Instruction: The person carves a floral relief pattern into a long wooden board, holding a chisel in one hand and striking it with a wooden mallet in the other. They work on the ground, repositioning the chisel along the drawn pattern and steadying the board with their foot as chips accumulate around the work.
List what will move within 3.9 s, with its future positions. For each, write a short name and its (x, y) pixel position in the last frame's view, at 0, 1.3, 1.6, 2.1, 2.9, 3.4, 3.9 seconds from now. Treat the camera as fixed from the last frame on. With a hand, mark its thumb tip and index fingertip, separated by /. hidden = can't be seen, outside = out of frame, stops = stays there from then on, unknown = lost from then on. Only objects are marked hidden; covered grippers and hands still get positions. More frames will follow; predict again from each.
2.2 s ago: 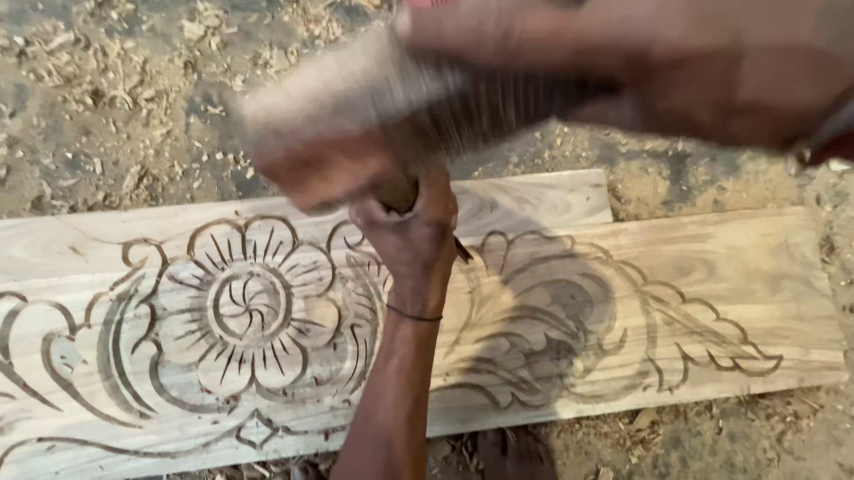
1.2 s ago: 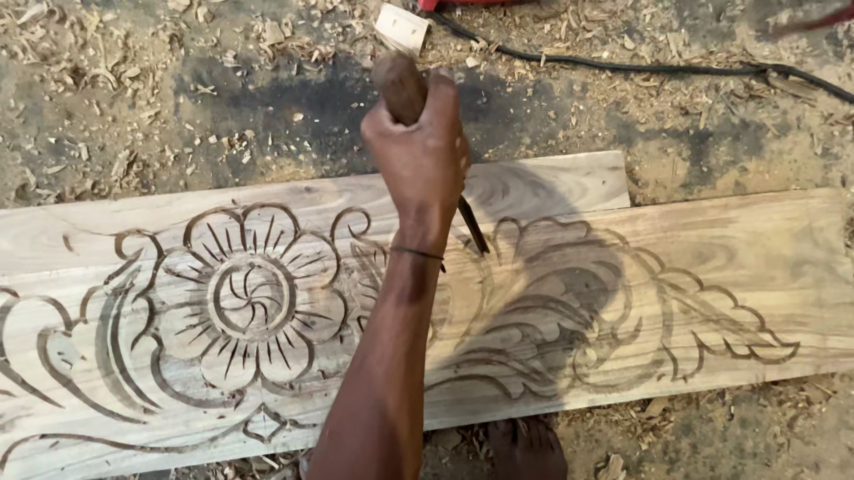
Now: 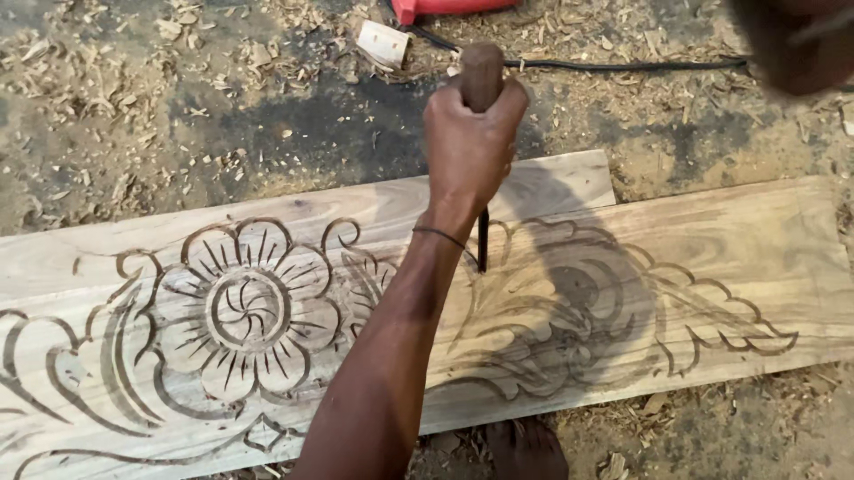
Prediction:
wooden-handled carving chisel: (482, 147) (529, 177) (503, 174) (440, 148) (425, 169) (449, 155) (496, 140)
dark wooden block mallet: (781, 40) (660, 56) (680, 35) (656, 53) (547, 38) (489, 30) hidden
left hand: (519, 89)/(509, 124) (583, 135)/(555, 160) (552, 119)/(538, 134) (458, 80)/(457, 120) (434, 109)/(425, 143) (469, 84)/(463, 117) (534, 86)/(516, 120)
right hand: (498, 422)/(508, 397) (491, 436)/(492, 411) (495, 434)/(494, 408) stops

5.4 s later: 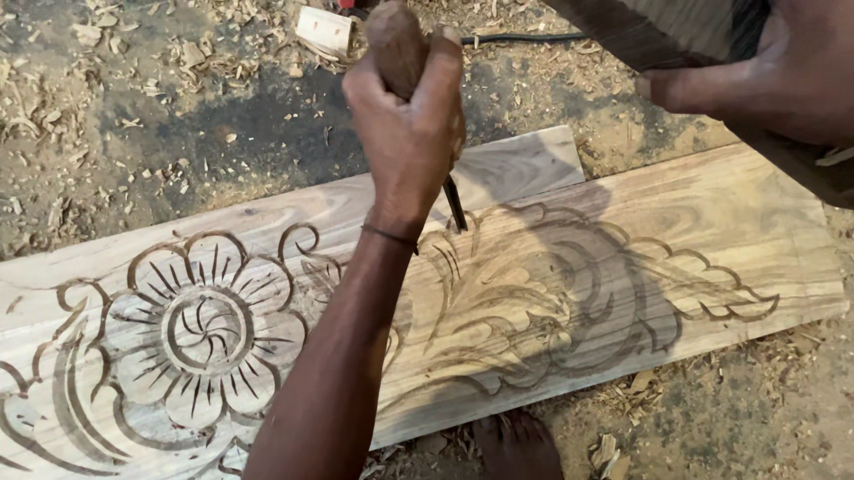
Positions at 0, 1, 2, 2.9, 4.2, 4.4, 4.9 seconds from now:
wooden-handled carving chisel: (422, 113) (485, 116) (493, 108) (483, 122) outside outside (679, 96)
dark wooden block mallet: (694, 40) (749, 14) outside outside (689, 283) (692, 275) (736, 307)
left hand: (447, 40)/(442, 84) (549, 69)/(528, 84) (546, 47)/(531, 69) (524, 59)/(508, 92) outside outside/(574, 5) (733, 123)/(700, 125)
right hand: (487, 439)/(489, 412) (486, 426)/(491, 414) (496, 413)/(505, 391) (482, 404)/(489, 380) (667, 281)/(689, 256) (673, 288)/(695, 266) (705, 316)/(732, 314)

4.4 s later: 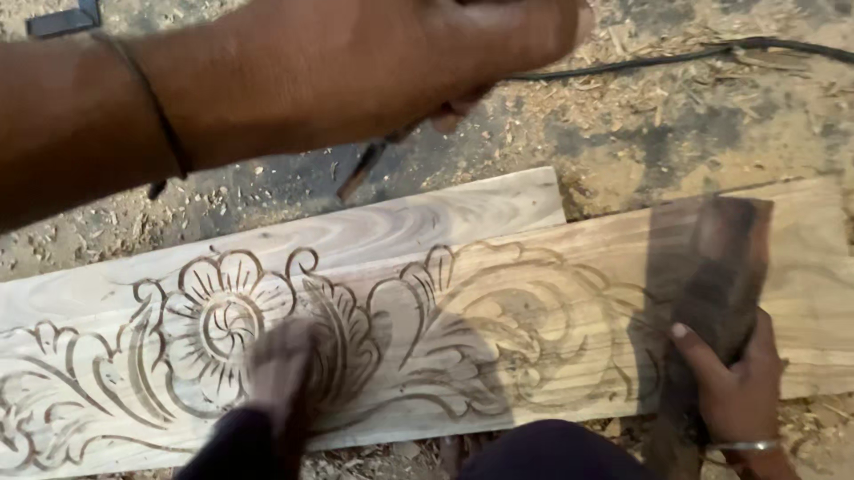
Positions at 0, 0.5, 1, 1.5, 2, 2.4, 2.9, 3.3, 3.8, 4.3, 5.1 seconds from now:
wooden-handled carving chisel: (420, 100) (635, 157) (709, 223) (665, 213) (686, 224) (721, 254) (740, 276) (744, 323) (731, 357) (718, 358) (694, 253)
dark wooden block mallet: (707, 320) (753, 361) (711, 380) outside outside hidden hidden hidden hidden outside outside
left hand: (568, 42)/(466, 107) (676, 193)/(653, 188) (740, 258)/(740, 252) (716, 259)/(655, 236) (714, 259)/(717, 247) (739, 290)/(753, 256) (744, 312)/(773, 264) (731, 356)/(715, 330) (714, 393)/(696, 365) (706, 389)/(700, 365) (695, 283)/(673, 275)
right hand: (682, 331)/(715, 310) (714, 366)/(750, 368) (668, 370)/(726, 371) (579, 479)/outside (511, 450)/(546, 447) (479, 453)/(500, 451) (487, 450)/(499, 455) (477, 461)/(497, 461) (470, 473)/(496, 458) (476, 467)/(498, 459) (475, 468)/(495, 458)

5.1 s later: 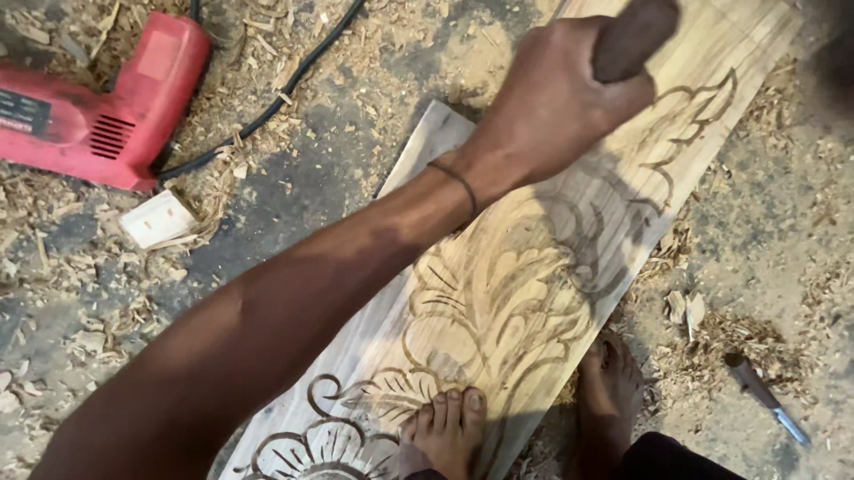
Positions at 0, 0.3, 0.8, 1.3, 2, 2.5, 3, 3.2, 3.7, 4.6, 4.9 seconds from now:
wooden-handled carving chisel: (614, 64) (514, 96) (422, 116) (409, 142) (430, 161) (430, 175) (395, 149) (396, 149) (438, 144) (501, 123) (507, 120)
dark wooden block mallet: (835, 67) (795, 16) outside outside outside (506, 16) (779, 33) (752, 37) outside (812, 11) (834, 18)
left hand: (639, 88)/(612, 97) (570, 52)/(551, 69) (453, 44)/(449, 77) (424, 62)/(423, 92) (454, 80)/(436, 113) (453, 60)/(436, 115) (412, 37)/(383, 116) (423, 56)/(401, 109) (486, 59)/(455, 52) (555, 69)/(533, 56) (564, 62)/(534, 45)
right hand: (585, 359)/(590, 337) (588, 361)/(593, 340) (596, 344)/(603, 335) (589, 350)/(598, 324) (587, 335)/(587, 332) (582, 294)/(598, 275) (690, 107)/(732, 18) (692, 123)/(751, 11) (590, 333)/(605, 312) (583, 357)/(583, 329) (586, 344)/(590, 332)

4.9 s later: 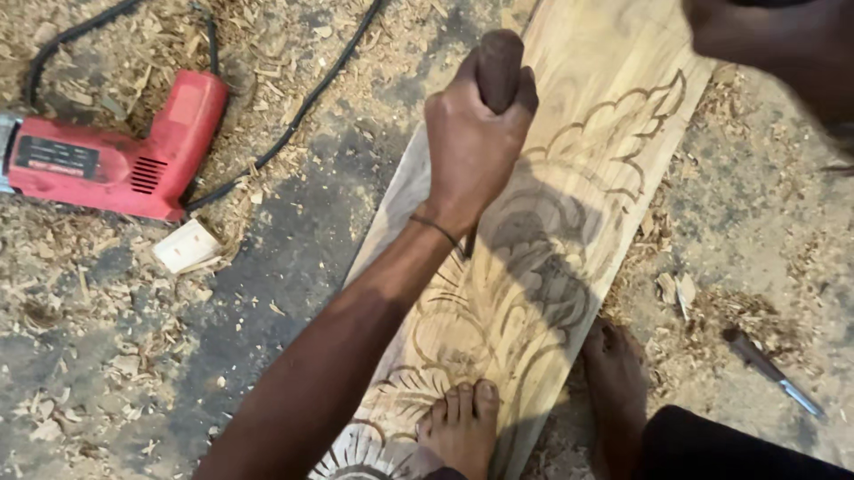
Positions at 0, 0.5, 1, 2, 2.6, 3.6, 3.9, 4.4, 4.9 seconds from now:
wooden-handled carving chisel: (487, 131) (442, 102) (442, 122) (462, 122) (484, 132) (520, 107) (508, 88) (508, 102) (474, 70)
dark wooden block mallet: (765, 21) (799, 28) (742, 29) hidden hidden (848, 112) outside (671, 14) (816, 46)
left hand: (528, 76)/(502, 66) (476, 31)/(460, 49) (472, 56)/(454, 73) (495, 59)/(475, 49) (523, 64)/(505, 68) (563, 74)/(547, 49) (558, 54)/(526, 24) (556, 43)/(535, 42) (528, 2)/(502, 39)
right hand: (593, 341)/(596, 329) (589, 352)/(592, 327) (591, 355)/(591, 331) (588, 353)/(590, 332) (587, 354)/(589, 325) (588, 356)/(589, 328) (585, 355)/(588, 324) (583, 353)/(589, 319) (599, 300)/(604, 254)

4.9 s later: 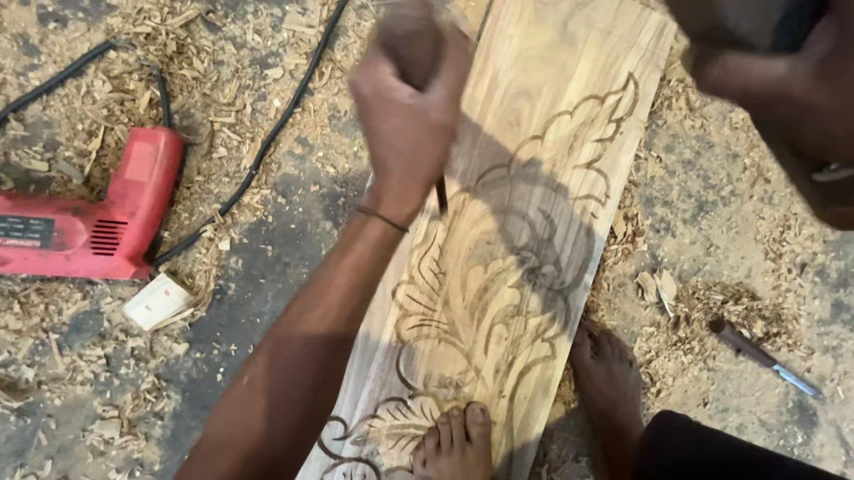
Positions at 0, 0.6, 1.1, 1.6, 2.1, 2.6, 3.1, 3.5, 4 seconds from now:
wooden-handled carving chisel: (422, 100) (472, 86) (509, 69) (445, 92) (466, 82) (545, 105) (624, 171) (631, 165) (662, 166)
dark wooden block mallet: (754, 40) (608, 272) (604, 303) (609, 285) (609, 282) (612, 287) (623, 296) (770, 327) (772, 188)
left hand: (465, 31)/(445, 68) (533, 36)/(492, 73) (574, 41)/(549, 31) (487, 36)/(459, 75) (521, 32)/(493, 73) (610, 90)/(586, 89) (655, 210)/(681, 162) (653, 197)/(643, 185) (664, 196)/(648, 189)
right hand: (582, 306)/(581, 259) (618, 331)/(628, 262) (625, 360)/(633, 292) (634, 348)/(646, 276) (630, 346)/(644, 274) (624, 348)/(644, 272) (629, 347)/(651, 272) (684, 295)/(756, 229) (679, 277)/(742, 212)

